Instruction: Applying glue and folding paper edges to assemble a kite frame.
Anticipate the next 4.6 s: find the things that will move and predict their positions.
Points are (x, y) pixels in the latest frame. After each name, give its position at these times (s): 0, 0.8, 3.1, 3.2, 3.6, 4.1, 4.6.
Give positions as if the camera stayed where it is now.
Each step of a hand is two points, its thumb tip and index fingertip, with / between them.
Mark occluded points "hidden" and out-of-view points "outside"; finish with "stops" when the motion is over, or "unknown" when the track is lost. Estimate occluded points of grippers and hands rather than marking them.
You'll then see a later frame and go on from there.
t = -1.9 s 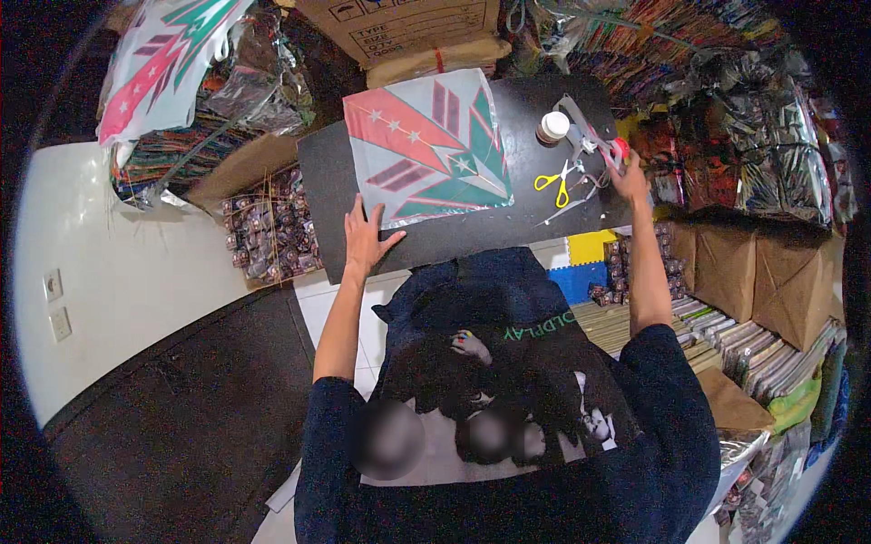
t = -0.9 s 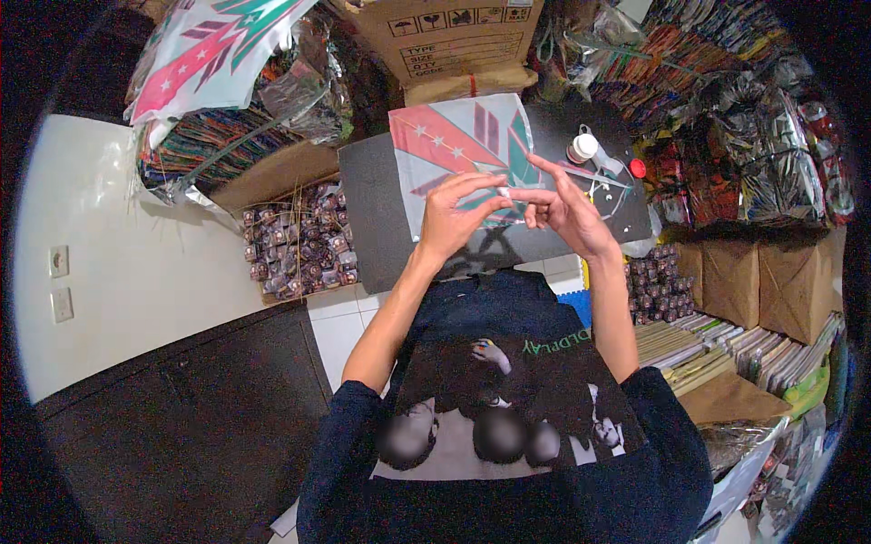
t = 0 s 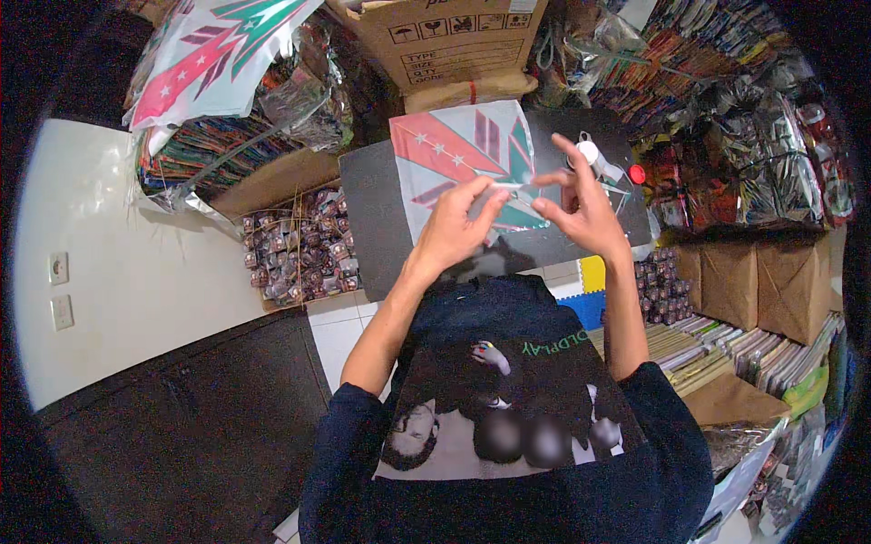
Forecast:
small white and pink paper strip: (509, 186) (511, 192) (507, 200) (507, 199) (459, 169) (514, 203) (485, 191)
left hand: (506, 198)/(503, 195) (505, 191)/(497, 179) (497, 204)/(503, 196) (494, 201)/(500, 194) (450, 179)/(453, 164) (507, 212)/(509, 198) (484, 193)/(487, 191)
right hand: (539, 194)/(560, 136) (529, 214)/(540, 153) (607, 176)/(534, 174) (610, 175)/(535, 173) (634, 189)/(562, 169) (587, 213)/(544, 177) (583, 236)/(564, 162)

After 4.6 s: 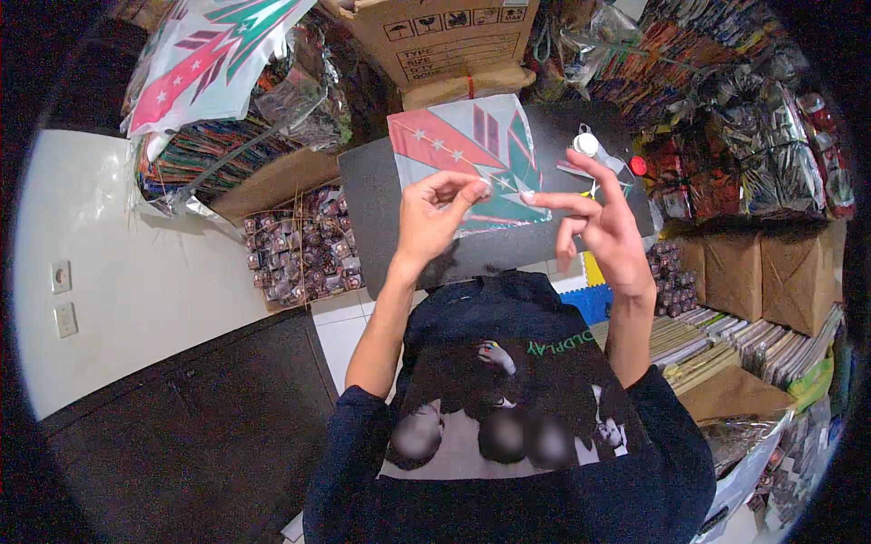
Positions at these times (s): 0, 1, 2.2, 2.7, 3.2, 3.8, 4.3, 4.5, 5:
small white and pink paper strip: (485, 186) (498, 185) (504, 172) (504, 213) (500, 193) (494, 186) (496, 205) (493, 208) (509, 232)
left hand: (483, 188)/(486, 186) (482, 194)/(484, 180) (491, 189)/(491, 174) (488, 205)/(494, 192) (498, 203)/(482, 196) (507, 218)/(502, 201) (507, 215)/(503, 207) (505, 214)/(494, 221) (511, 245)/(496, 241)
right hand: (583, 230)/(563, 155) (541, 238)/(548, 161) (511, 265)/(553, 156) (535, 267)/(551, 155) (499, 252)/(540, 156) (550, 247)/(534, 169) (565, 235)/(533, 166) (561, 240)/(530, 168) (564, 226)/(524, 193)

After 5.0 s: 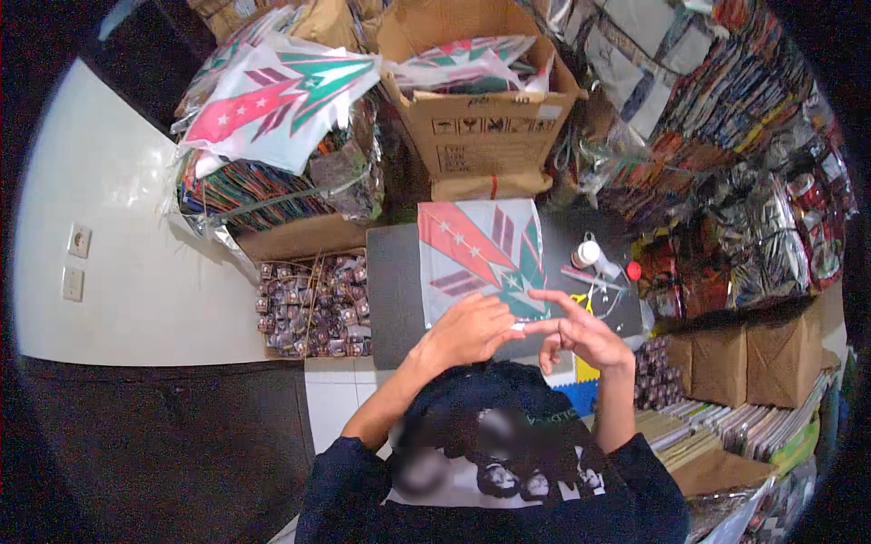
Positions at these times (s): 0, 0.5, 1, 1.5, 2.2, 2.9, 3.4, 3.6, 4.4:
small white and pink paper strip: (517, 326) (437, 263) (517, 290) (456, 248) (539, 304) (586, 303) (619, 300) (618, 303) (612, 314)
left hand: (517, 337)/(505, 333) (426, 271)/(420, 279) (511, 300)/(520, 282) (438, 253)/(440, 248) (525, 308)/(529, 295) (565, 336)/(569, 316) (439, 306)/(422, 296) (417, 314)/(398, 313) (418, 314)/(415, 315)
right hand: (563, 325)/(534, 295) (649, 286)/(602, 256) (557, 317)/(544, 259) (629, 307)/(600, 247) (541, 310)/(533, 294) (577, 303)/(576, 298) (611, 307)/(615, 305) (580, 307)/(584, 306) (542, 310)/(543, 312)

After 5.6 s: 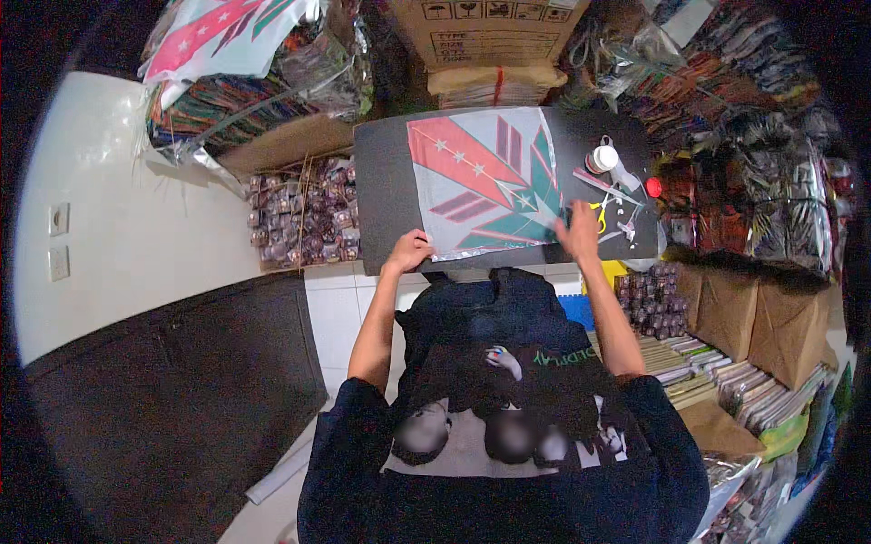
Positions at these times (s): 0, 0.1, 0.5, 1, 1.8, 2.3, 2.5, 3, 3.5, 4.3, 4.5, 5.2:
red, green and white kite with stars: (486, 181) (486, 184) (486, 191) (485, 204) (485, 204) (481, 191) (485, 186) stops
left hand: (433, 251)/(428, 243) (436, 254)/(431, 247) (448, 261)/(431, 238) (455, 273)/(465, 244) (462, 269)/(462, 250) (464, 261)/(462, 239) (465, 255)/(462, 235) (471, 253)/(464, 230) (469, 253)/(464, 229) (458, 264)/(456, 232) (452, 263)/(452, 233) (452, 253)/(453, 234)
right hand: (556, 222)/(568, 208) (528, 231)/(538, 207) (496, 273)/(484, 232) (496, 272)/(483, 240) (492, 263)/(485, 231) (486, 254)/(489, 218) (483, 250)/(486, 213) (486, 247)/(489, 208) (480, 251)/(481, 213) (471, 251)/(470, 212) stops

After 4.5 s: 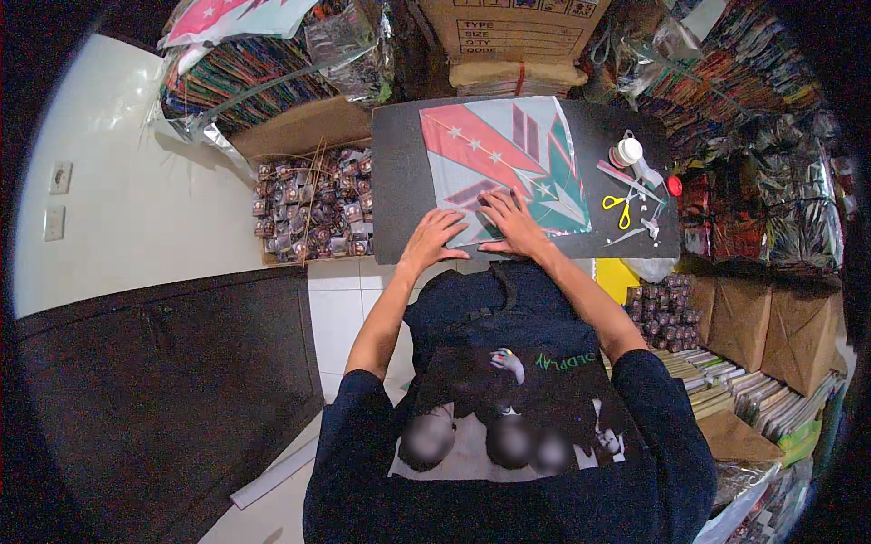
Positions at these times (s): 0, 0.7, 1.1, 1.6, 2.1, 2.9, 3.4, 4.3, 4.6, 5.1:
left hand: (467, 257)/(468, 225) (468, 246)/(469, 226) (468, 244)/(469, 226) (467, 244)/(469, 227) (483, 249)/(482, 226) (494, 244)/(490, 224) stops
right hand: (482, 249)/(481, 207) (481, 245)/(482, 203) (480, 242)/(480, 201) (482, 241)/(484, 201) (515, 237)/(522, 199) (509, 242)/(508, 210) (508, 240)/(508, 209) (510, 233)/(509, 209) (510, 236)/(510, 205) (511, 232)/(511, 198)

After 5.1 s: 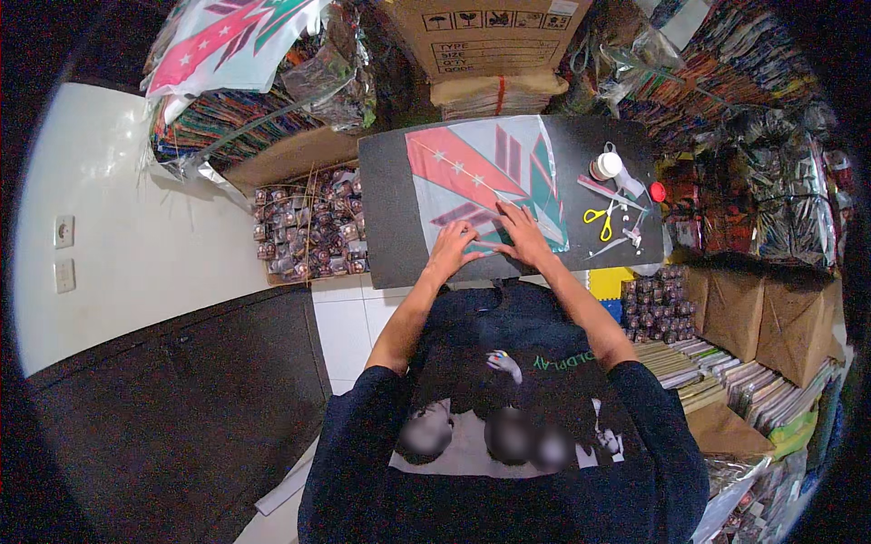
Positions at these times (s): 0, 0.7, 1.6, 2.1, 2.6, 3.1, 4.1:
left hand: (482, 256)/(478, 238) (478, 256)/(472, 236) (431, 246)/(419, 245) stops
right hand: (499, 248)/(496, 215) (551, 233)/(570, 223) (554, 247)/(564, 246) (559, 249)/(562, 252) (559, 248)/(560, 248) (544, 250)/(560, 230) (556, 250)/(559, 254)

